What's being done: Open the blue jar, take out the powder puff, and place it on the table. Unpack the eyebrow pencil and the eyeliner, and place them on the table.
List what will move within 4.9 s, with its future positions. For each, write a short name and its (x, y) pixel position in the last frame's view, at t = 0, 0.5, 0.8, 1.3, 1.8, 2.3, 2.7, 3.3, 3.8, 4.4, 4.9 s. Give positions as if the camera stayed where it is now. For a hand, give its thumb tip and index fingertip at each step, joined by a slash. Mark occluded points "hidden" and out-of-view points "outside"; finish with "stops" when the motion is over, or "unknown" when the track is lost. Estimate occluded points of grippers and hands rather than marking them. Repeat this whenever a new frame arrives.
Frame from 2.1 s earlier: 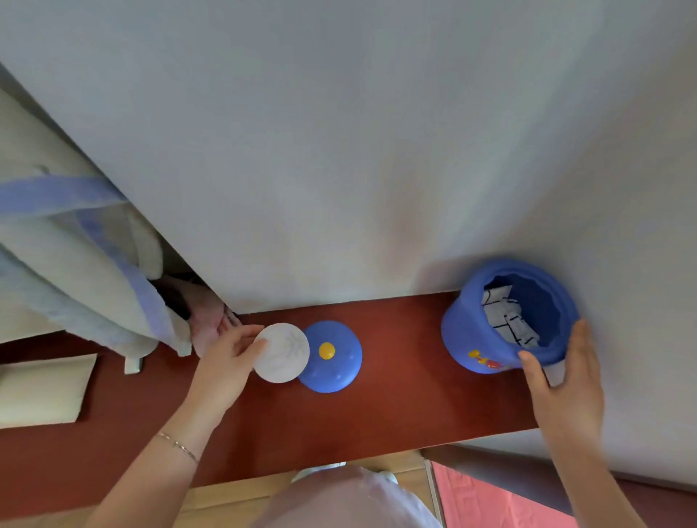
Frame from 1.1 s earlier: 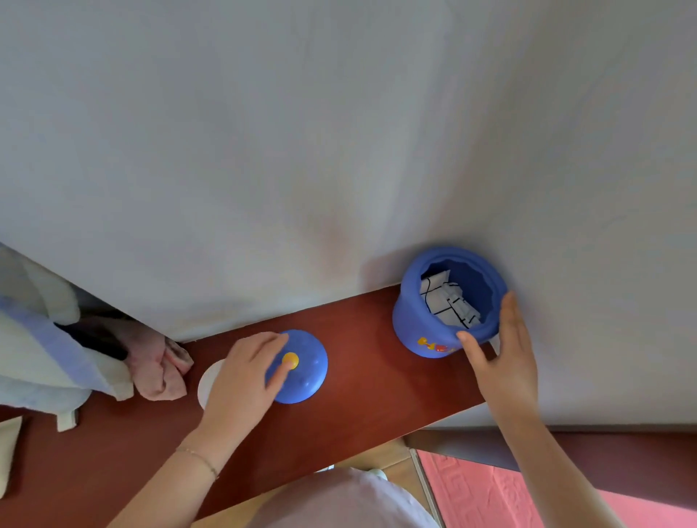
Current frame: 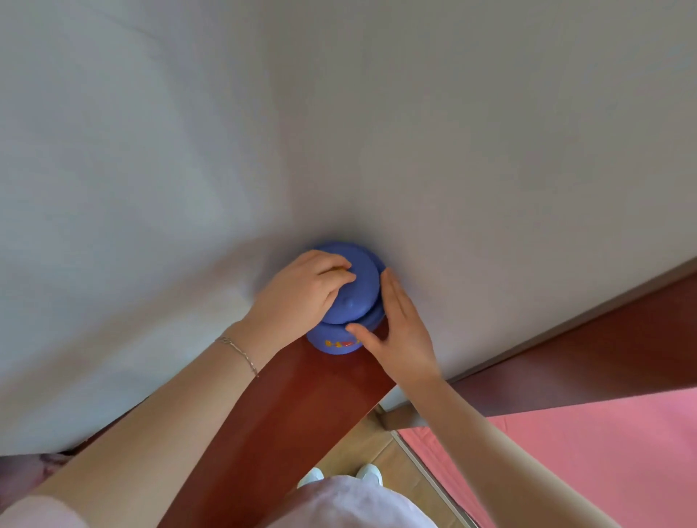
left hand: (335, 281)/(345, 280) (339, 284)/(346, 280) (340, 286)/(347, 281) (222, 357)/(220, 325) outside outside unknown
right hand: (349, 322)/(381, 269) (350, 323)/(384, 269) (349, 323)/(383, 269) (292, 368)/(292, 309) outside outside outside outside outside outside outside

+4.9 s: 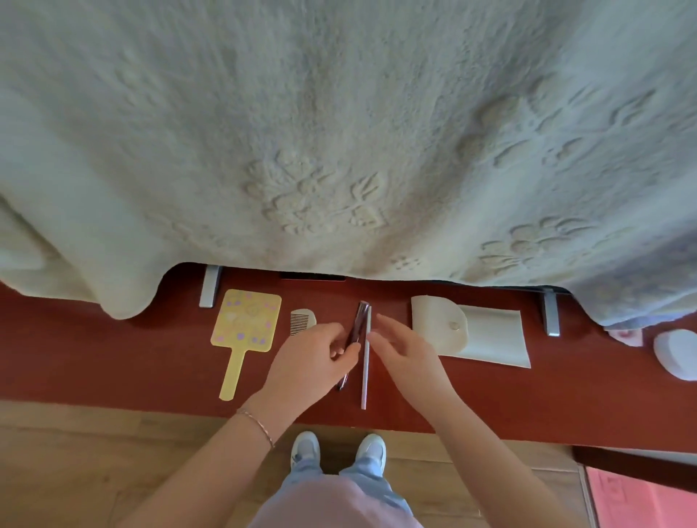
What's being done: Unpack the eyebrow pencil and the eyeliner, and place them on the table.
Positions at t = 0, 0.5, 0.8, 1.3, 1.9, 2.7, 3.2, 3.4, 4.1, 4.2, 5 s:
dark eyeliner pen: (353, 343) (345, 327) (333, 324) (345, 343) (315, 377) (336, 334) stops
short dark eyeliner cap: hidden hidden hidden hidden (433, 300) (342, 303) (342, 290) stops
thin white eyebrow pencil: (366, 358) (366, 358) (366, 358) (366, 358) (366, 358) (366, 358) (366, 358) (366, 357) (381, 354) (381, 360) (364, 384)
left hand: (359, 341)/(342, 352) (336, 351)/(337, 329) (315, 336)/(318, 317) (342, 359)/(345, 338) (316, 396)/(327, 357) (336, 370)/(336, 363) (345, 350)/(349, 339) (345, 353)/(352, 338) (385, 355)/(377, 353) (386, 360)/(377, 367) (372, 382)/(359, 389)
right hand: (366, 330)/(362, 312) (375, 295)/(366, 293) (373, 315)/(363, 313) (374, 320)/(363, 322) (433, 290)/(426, 299) (344, 305)/(343, 293) (356, 306)/(364, 290) (360, 319)/(373, 321) (387, 321)/(375, 327) (385, 320)/(378, 324) (394, 302)/(394, 309)

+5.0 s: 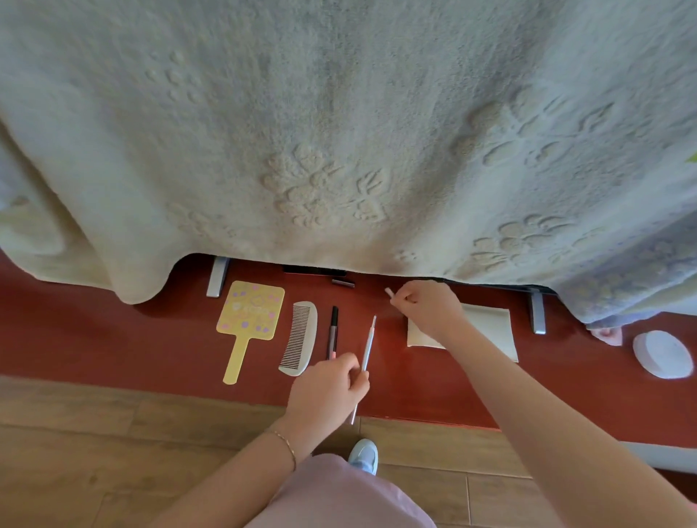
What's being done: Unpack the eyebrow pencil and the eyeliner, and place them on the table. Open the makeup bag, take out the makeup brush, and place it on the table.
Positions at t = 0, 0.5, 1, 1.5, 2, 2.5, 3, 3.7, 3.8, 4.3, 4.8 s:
thin white eyebrow pencil: (364, 367) (369, 333) (373, 329) (423, 329) stops
small white pencil cap: (390, 293) (373, 294) (374, 294) (385, 289) stops
cream makeup bag with snap flap: (466, 330) (466, 330) (466, 330) (466, 330) (468, 338) (468, 371) (464, 391) (441, 403) (439, 405) (421, 399) (389, 388)
makeup brush in clear sleeve: hidden hidden hidden hidden hidden hidden hidden hidden hidden (484, 345) (515, 311)
left hand: (370, 367)/(358, 375) (371, 338)/(359, 341) (376, 341)/(360, 343) (390, 338)/(382, 337) (429, 361)/(422, 309) (461, 338)/(467, 338) (442, 306)/(446, 298) (457, 352)/(472, 347) (464, 342)/(479, 347) (442, 329)/(456, 338) (395, 318)/(406, 322)
right hand: (392, 296)/(392, 303) (378, 291)/(384, 293) (383, 319)/(389, 310) (441, 314)/(459, 308) (455, 337)/(456, 339) (474, 365)/(477, 385) (458, 340)/(456, 320) (532, 283)/(531, 286) (528, 289)/(528, 279) (452, 330)/(463, 334) (560, 287)/(562, 290)

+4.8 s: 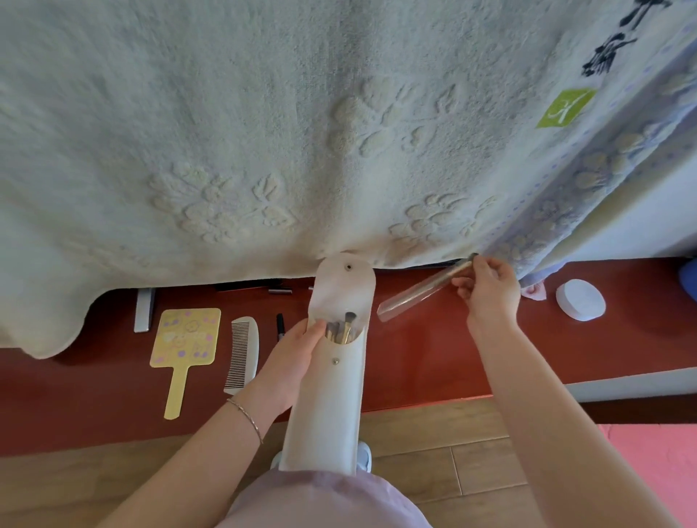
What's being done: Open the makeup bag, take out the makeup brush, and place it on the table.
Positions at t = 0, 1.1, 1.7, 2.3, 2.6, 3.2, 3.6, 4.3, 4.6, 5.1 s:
cream makeup bag with snap flap: (331, 386) (346, 376) (328, 376) (352, 370) (359, 361) (367, 352) (372, 341) (391, 298) (391, 299) (390, 305)
makeup brush in clear sleeve: (427, 288) (395, 368) stops
makeup brush in clear sleeve: hidden (378, 319) (389, 337) (413, 345) stops
left hand: (327, 316)/(340, 318) (349, 312)/(364, 315) (322, 311)/(336, 313) (351, 305)/(365, 307) (340, 289)/(367, 305) (372, 315)/(371, 296) (384, 304)/(371, 281) (369, 332)/(389, 303) (356, 336)/(389, 307) (353, 344)/(386, 316)
right hand: (475, 258)/(476, 260) (382, 295)/(380, 298) (422, 312)/(420, 314) (393, 276)/(391, 262) (382, 327)/(367, 320) (373, 309)/(373, 302) (386, 310)/(385, 298) (412, 304)/(414, 304) (422, 311)/(418, 318) (427, 319)/(424, 322)

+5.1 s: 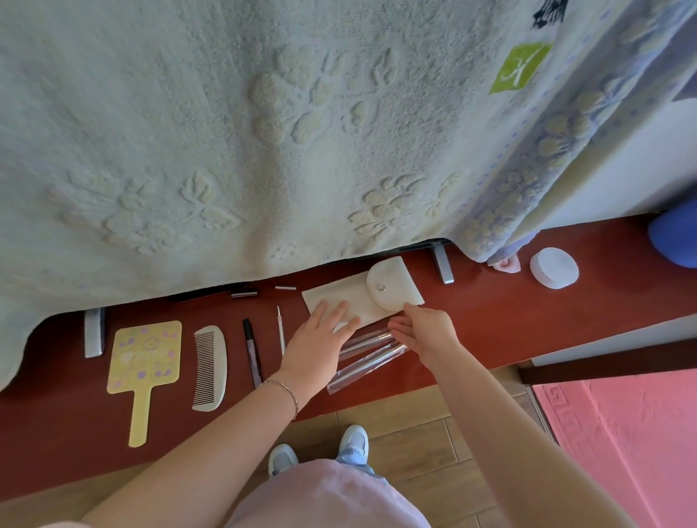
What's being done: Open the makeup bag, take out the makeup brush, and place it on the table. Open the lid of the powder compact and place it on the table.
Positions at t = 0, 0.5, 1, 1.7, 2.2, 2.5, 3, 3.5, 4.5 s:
round white powder compact: (554, 268) (554, 268) (554, 268) (554, 268) (554, 268) (549, 268) (568, 280) (566, 288) (490, 317)
left hand: (328, 341)/(359, 308) (396, 324)/(394, 292) (524, 361)/(520, 331) (531, 302)/(525, 276) (535, 282)/(522, 261) (525, 290)/(521, 265) (554, 257)/(551, 260) (552, 268)/(563, 265) (472, 310)/(475, 310)
right hand: (402, 307)/(400, 310) (458, 343)/(469, 315) (573, 430)/(592, 408) (600, 307)/(604, 281) (563, 276)/(569, 235) (551, 281)/(546, 238) (593, 294)/(572, 249) (592, 306)/(567, 256) (524, 275)/(525, 281)

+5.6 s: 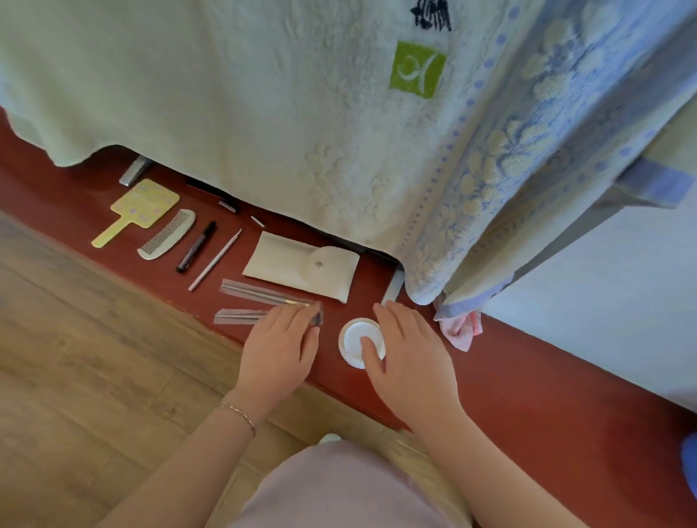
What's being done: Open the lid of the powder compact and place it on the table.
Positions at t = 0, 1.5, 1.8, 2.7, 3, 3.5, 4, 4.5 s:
round white powder compact: (362, 343) (360, 335) (360, 335) (360, 335) (360, 335) (360, 335) (362, 334) (356, 325)
makeup brush in clear sleeve: (253, 317) (253, 317) (253, 317) (270, 327) (271, 321) (266, 318) (279, 324) (281, 328)
makeup brush in clear sleeve: (270, 296) (270, 296) (270, 296) (285, 304) (289, 302) (287, 300) (280, 296) (280, 296)
left hand: (314, 326)/(314, 314) (236, 280)/(255, 257) (268, 265)/(294, 248) (234, 308)/(266, 302) (246, 302)/(274, 300) (246, 299)/(274, 296) (243, 328)/(265, 323) (235, 334)/(263, 329)
right hand: (368, 335)/(377, 312) (272, 278)/(303, 252) (303, 277)/(325, 250) (266, 352)/(267, 329) (265, 341)/(268, 320) (272, 330)/(274, 314) (339, 340)/(379, 338) (335, 327)/(374, 330)

